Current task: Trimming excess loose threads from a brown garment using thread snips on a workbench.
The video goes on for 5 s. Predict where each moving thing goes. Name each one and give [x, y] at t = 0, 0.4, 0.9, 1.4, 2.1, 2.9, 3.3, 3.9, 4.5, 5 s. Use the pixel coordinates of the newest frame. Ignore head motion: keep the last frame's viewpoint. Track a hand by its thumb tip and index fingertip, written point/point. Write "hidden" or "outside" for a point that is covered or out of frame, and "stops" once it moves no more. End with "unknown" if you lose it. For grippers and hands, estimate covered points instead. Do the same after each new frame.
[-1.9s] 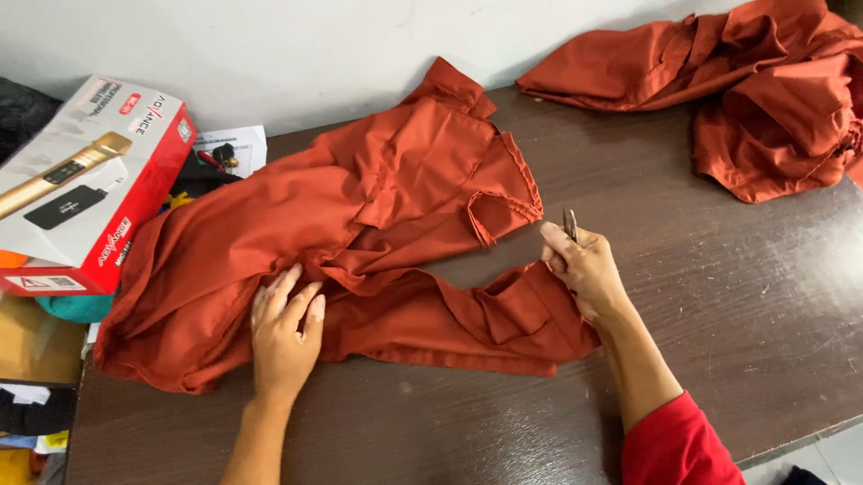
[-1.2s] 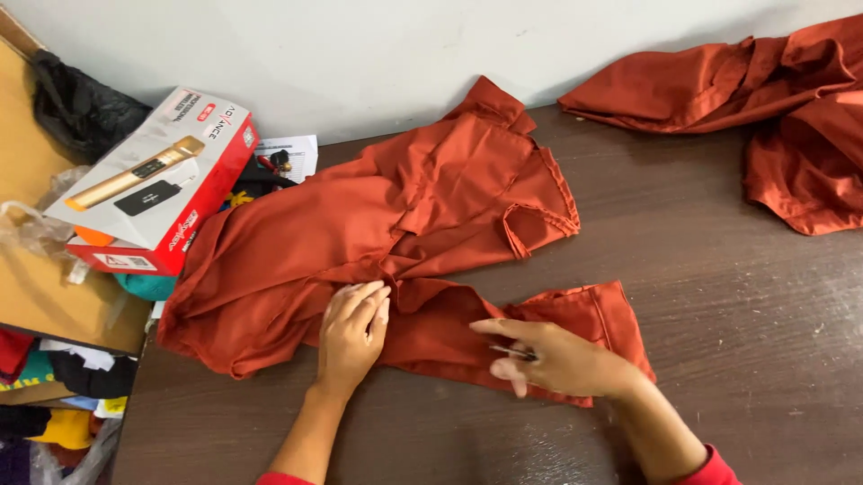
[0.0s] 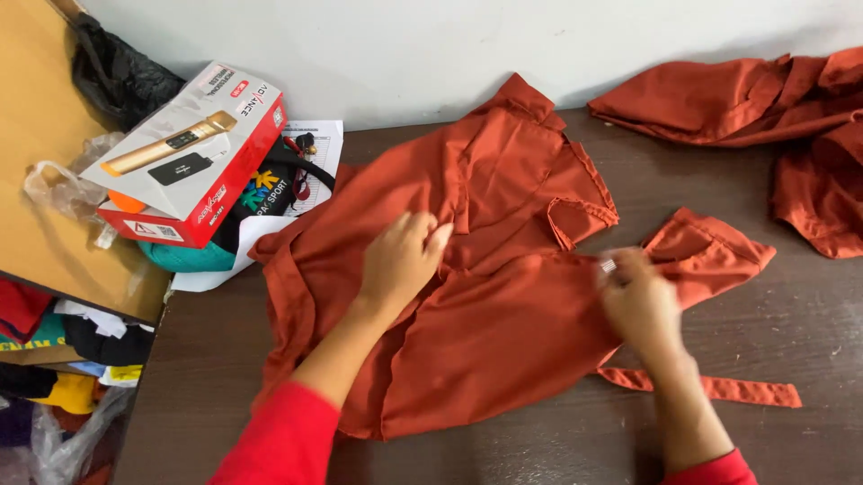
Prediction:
rust-brown garment with tie strap: [465, 269] [459, 256] [430, 260] [422, 255] [410, 263] [416, 260] [406, 257] [391, 268] [412, 262] [420, 261]
metal thread snips: [611, 271] [505, 332] [575, 325] [510, 353] [504, 359] [517, 315] [478, 310] [522, 323] [514, 316] [525, 310]
left hand: [449, 234]/[427, 243] [416, 155]/[398, 171] [407, 306]/[407, 334] [432, 294]/[423, 328] [451, 336]/[444, 356] [433, 329]/[430, 308] [426, 318]/[422, 313] [434, 334]/[431, 335] [423, 327]/[428, 336] [463, 356]/[459, 351]
right hand: [602, 276]/[603, 264] [517, 341]/[516, 323] [536, 335]/[539, 343] [483, 348]/[488, 347] [476, 353]/[476, 358] [495, 308]/[491, 293] [455, 315]/[448, 290] [484, 314]/[488, 320] [477, 328]/[480, 327] [487, 314]/[491, 320]

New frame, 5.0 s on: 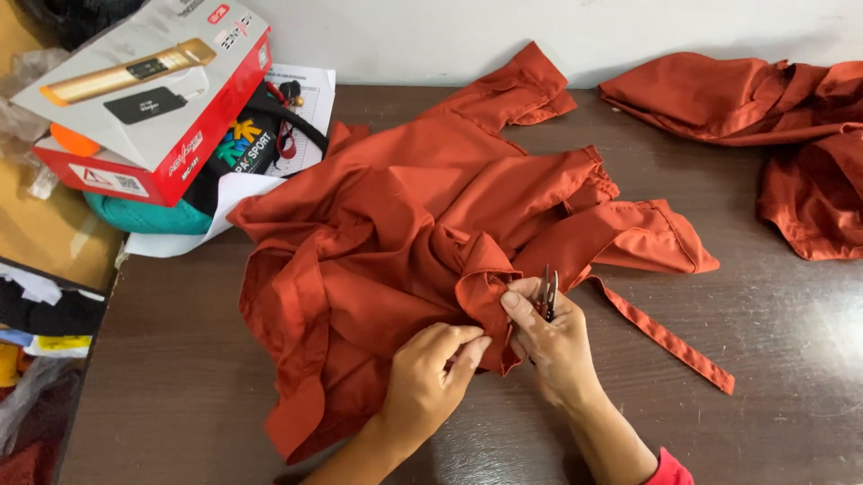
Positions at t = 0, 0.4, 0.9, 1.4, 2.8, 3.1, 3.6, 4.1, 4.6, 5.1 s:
rust-brown garment with tie strap: [438, 236] [446, 229] [443, 230] [443, 230] [418, 239] [414, 243] [420, 234] [421, 234] [421, 232] [427, 229]
metal thread snips: [547, 295] [529, 297] [505, 333] [508, 337] [503, 370] [519, 439] [514, 351] [549, 337] [546, 334] [543, 331]
left hand: [485, 341]/[482, 335] [465, 336]/[472, 338] [463, 333]/[471, 332] [465, 335]/[472, 336] [460, 317]/[454, 329] [438, 304]/[441, 308] [447, 307]/[443, 317] [448, 309]/[444, 320] [455, 317]/[449, 328] [454, 313]/[452, 319]
right hand: [506, 296]/[509, 303] [523, 314]/[519, 284] [520, 350]/[510, 319] [517, 350]/[509, 322] [513, 360]/[482, 346] [486, 436]/[505, 436] [485, 346]/[491, 343] [510, 354]/[505, 348] [595, 404]/[619, 410] [532, 341]/[523, 325]

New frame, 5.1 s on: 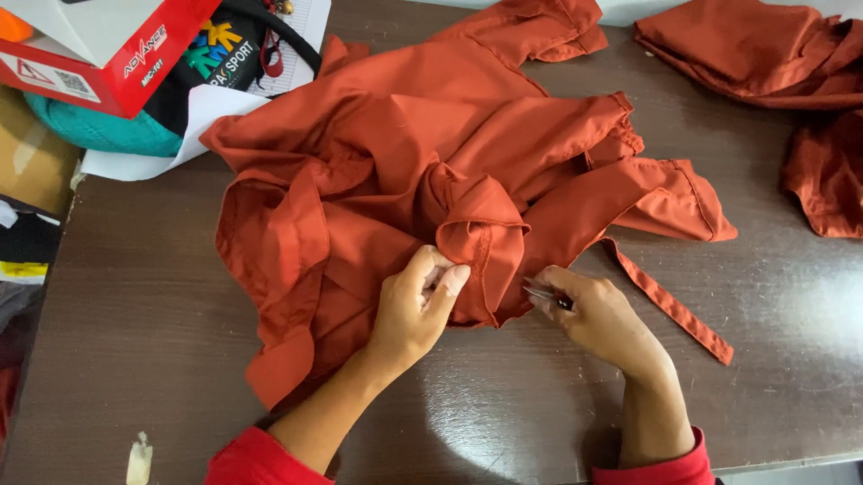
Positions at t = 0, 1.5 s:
metal thread snips: [550, 295] [546, 321]
left hand: [460, 271]/[456, 277] [507, 310]/[504, 314]
right hand: [537, 305]/[529, 288] [537, 331]/[544, 321]

